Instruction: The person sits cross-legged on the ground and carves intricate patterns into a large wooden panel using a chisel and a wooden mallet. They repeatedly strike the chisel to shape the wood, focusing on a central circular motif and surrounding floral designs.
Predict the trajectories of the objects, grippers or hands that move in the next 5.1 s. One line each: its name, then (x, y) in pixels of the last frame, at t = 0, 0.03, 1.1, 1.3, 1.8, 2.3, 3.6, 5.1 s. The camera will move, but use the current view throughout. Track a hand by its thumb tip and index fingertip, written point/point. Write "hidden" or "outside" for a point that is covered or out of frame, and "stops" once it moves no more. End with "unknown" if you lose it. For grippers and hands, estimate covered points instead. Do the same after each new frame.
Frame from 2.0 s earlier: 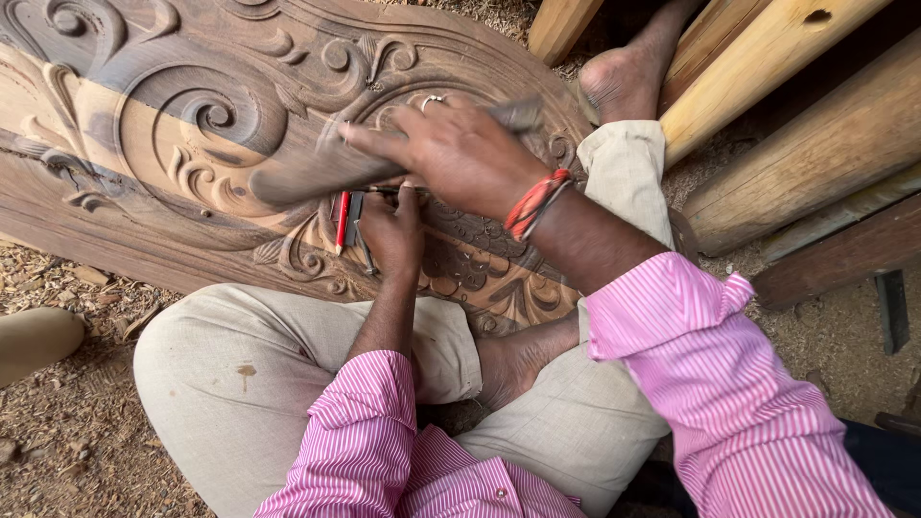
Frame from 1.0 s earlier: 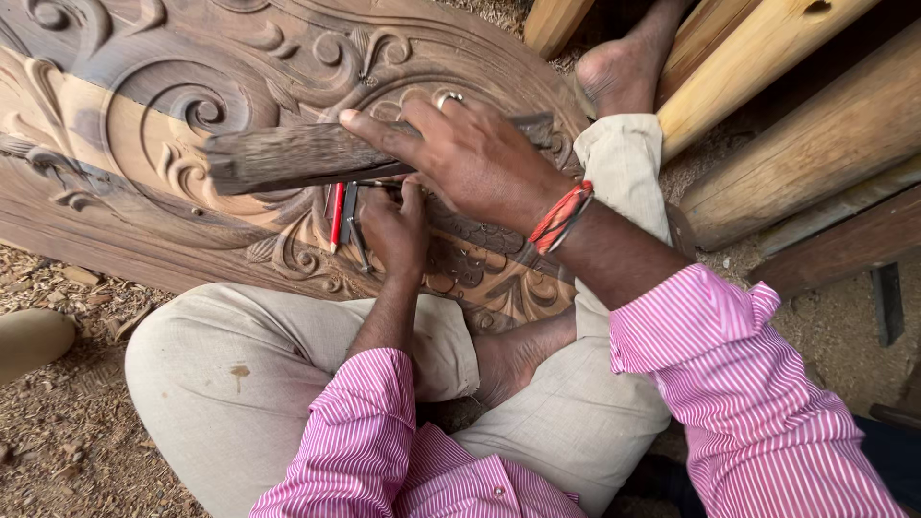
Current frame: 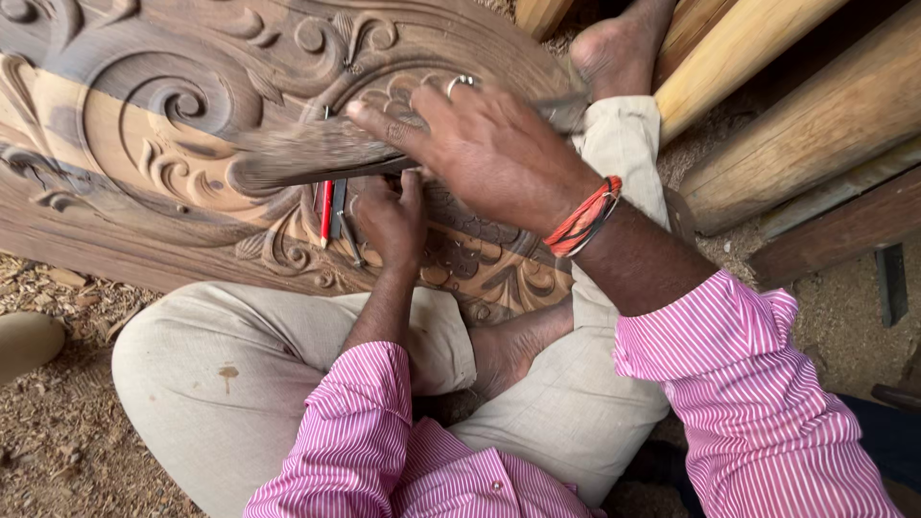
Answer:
flat dark wooden mallet: (403, 144) (389, 143) (426, 122) (480, 135) (475, 126) (525, 158) (366, 139) (374, 130)
thin metal chisel: hidden hidden (403, 160) (404, 162) (406, 165) (380, 180) (373, 173) hidden
left hand: (410, 172)/(394, 196) (411, 173)/(396, 195) (422, 171)/(410, 177) (419, 167)/(411, 176) (415, 165)/(413, 163) (387, 174)/(383, 172) (391, 169)/(383, 178) (391, 165)/(378, 165)
right hand: (444, 143)/(368, 107) (441, 144)/(366, 106) (478, 140)/(417, 85) (504, 136)/(430, 102) (514, 196)/(526, 103) (528, 217)/(551, 158) (389, 177)/(329, 101) (396, 168)/(336, 99)

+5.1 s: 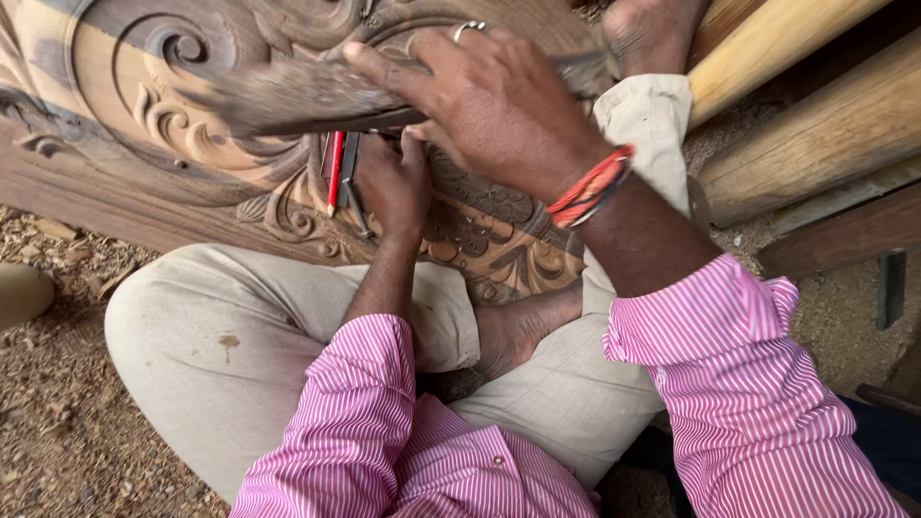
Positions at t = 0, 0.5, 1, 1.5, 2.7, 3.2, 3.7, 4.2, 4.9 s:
flat dark wooden mallet: (403, 91) (454, 100) (433, 91) (463, 94) (568, 189) (531, 268) (539, 267) (556, 255) (564, 241)
thin metal chisel: hidden hidden hidden hidden (384, 96) (366, 171) (513, 174) (516, 183) (515, 170)
left hand: (409, 132)/(395, 132) (421, 137)/(411, 152) (415, 124)/(404, 132) (432, 127)/(420, 137) (392, 92)/(386, 80) (380, 175)/(355, 149) (477, 164)/(482, 163) (481, 173)/(479, 170) (478, 159)/(473, 157)
right hand: (423, 134)/(366, 53) (443, 99)/(375, 56) (443, 103)/(376, 49) (467, 93)/(392, 42) (549, 218)/(563, 180) (519, 279)/(516, 272) (528, 279)/(521, 277) (538, 268)/(533, 267) (538, 262)/(542, 257)

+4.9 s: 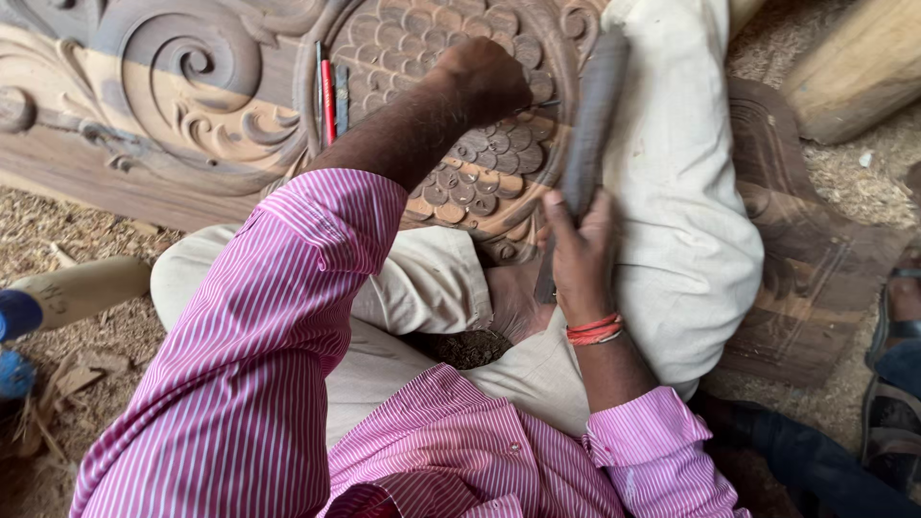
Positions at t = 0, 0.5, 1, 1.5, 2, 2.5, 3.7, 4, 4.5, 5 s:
flat dark wooden mallet: (583, 165) (617, 150) (575, 153) (573, 155) (620, 148) (559, 156) (587, 139) (571, 138) (565, 157) (556, 173)
thin metal chisel: (535, 104) (541, 110) (529, 109) (523, 113) (530, 110) (516, 115) (503, 94) (488, 95) (354, 127) (329, 137)
left hand: (491, 102)/(485, 100) (498, 108)/(483, 104) (485, 109)/(472, 107) (477, 109)/(468, 105) (489, 102)/(467, 102) (479, 100)/(464, 109) (472, 101)/(470, 97) (455, 102)/(468, 95) (357, 124)/(340, 108) (345, 137)/(332, 128)
right hand: (551, 195)/(564, 191) (572, 185)/(586, 182) (544, 185)/(563, 179) (541, 191)/(556, 183) (577, 180)/(588, 177) (529, 195)/(550, 195) (555, 180)/(570, 169) (540, 184)/(562, 165) (536, 190)/(554, 185) (532, 196)/(543, 184)

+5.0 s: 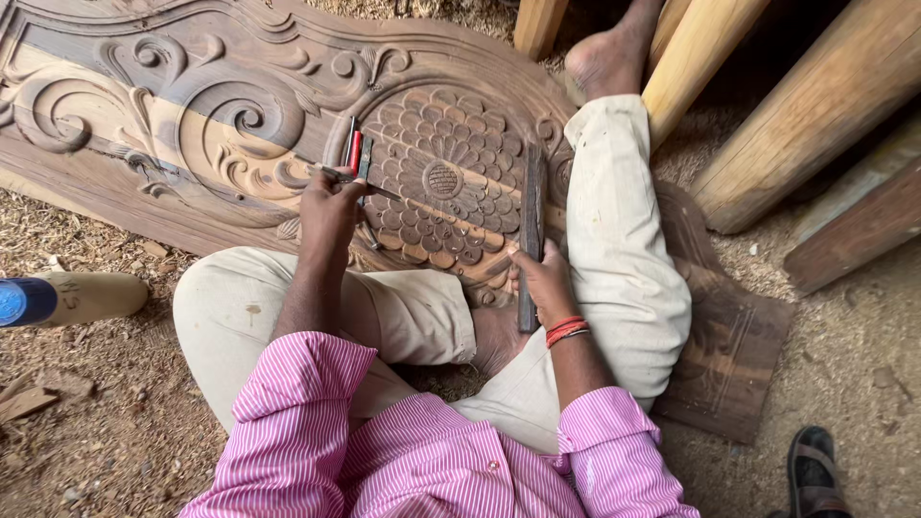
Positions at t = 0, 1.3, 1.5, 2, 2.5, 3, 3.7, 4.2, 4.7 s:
thin metal chisel: (350, 178) (341, 175) (343, 175) (347, 174) (351, 177) (352, 174) (380, 186) (393, 193) (396, 197)
left hand: (363, 180)/(353, 172) (354, 178)/(347, 169) (357, 177)/(348, 168) (357, 177)/(351, 167) (365, 179)/(357, 171) (364, 178)/(355, 169) (392, 190)/(381, 183) (399, 201)/(394, 193) (399, 207)/(395, 199)
right hand: (510, 251)/(520, 243) (516, 253)/(546, 232) stops

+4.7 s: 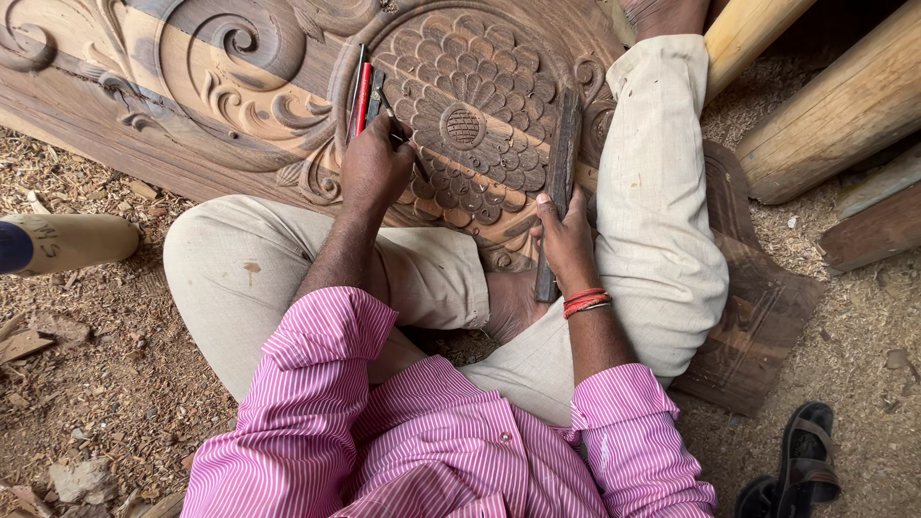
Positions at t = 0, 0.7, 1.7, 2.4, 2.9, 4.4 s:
flat dark wooden mallet: (558, 191) (558, 187) (605, 165) (602, 169) (608, 171) (610, 174)
thin metal chisel: (401, 134) (436, 125) (544, 103) (548, 117) (550, 128) (548, 120)
left hand: (404, 146)/(400, 135) (439, 115)/(436, 104) (515, 98)/(512, 96) (521, 104)/(527, 105) (504, 107)/(501, 112) (519, 106)/(509, 110)
right hand: (540, 197)/(564, 182) (540, 194)/(545, 192) (573, 184)/(590, 168) (574, 183)/(591, 168) (574, 184)/(596, 166) (577, 182)/(606, 171)

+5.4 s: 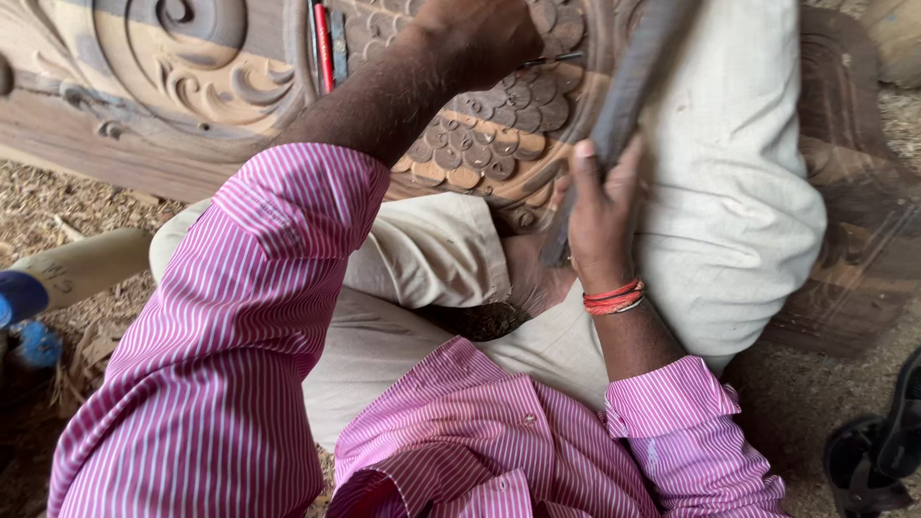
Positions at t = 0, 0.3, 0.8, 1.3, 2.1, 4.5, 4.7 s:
flat dark wooden mallet: (616, 122) (590, 122) (627, 117) (583, 123) (570, 124) (417, 44) (440, 33)
thin metal chisel: (544, 59) (539, 69) (544, 56) (527, 57) (497, 54) hidden hidden
left hand: (503, 37)/(496, 53) (506, 58)/(498, 67) (499, 38)/(502, 51) (488, 54)/(490, 63) (485, 56)/(491, 45) (445, 70)/(437, 94) (453, 73)/(439, 90)
right hand: (583, 147)/(612, 112) (559, 153)/(588, 121) (588, 141)/(647, 108) (555, 155)/(606, 109) (546, 163)/(603, 102) (444, 33)/(387, 30) (474, 31)/(393, 8)

